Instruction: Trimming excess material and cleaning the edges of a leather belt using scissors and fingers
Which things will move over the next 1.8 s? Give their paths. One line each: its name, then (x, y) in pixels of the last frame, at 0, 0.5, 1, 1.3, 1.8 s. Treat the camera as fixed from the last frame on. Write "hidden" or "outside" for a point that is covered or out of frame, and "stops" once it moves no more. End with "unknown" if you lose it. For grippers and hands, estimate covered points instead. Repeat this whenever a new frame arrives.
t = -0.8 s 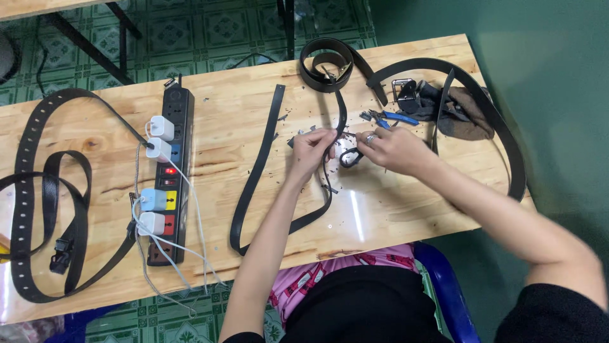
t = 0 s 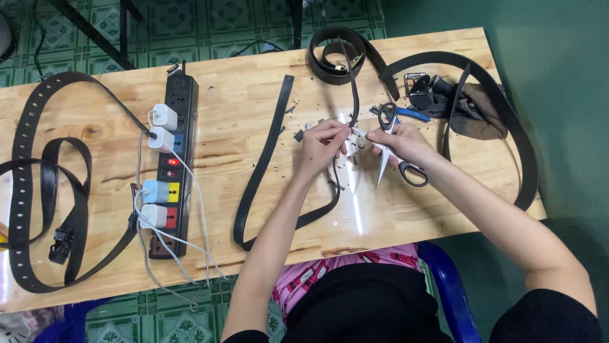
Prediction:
black-handled scissors: (389, 149) (398, 151) (369, 147) (390, 147) (391, 147)

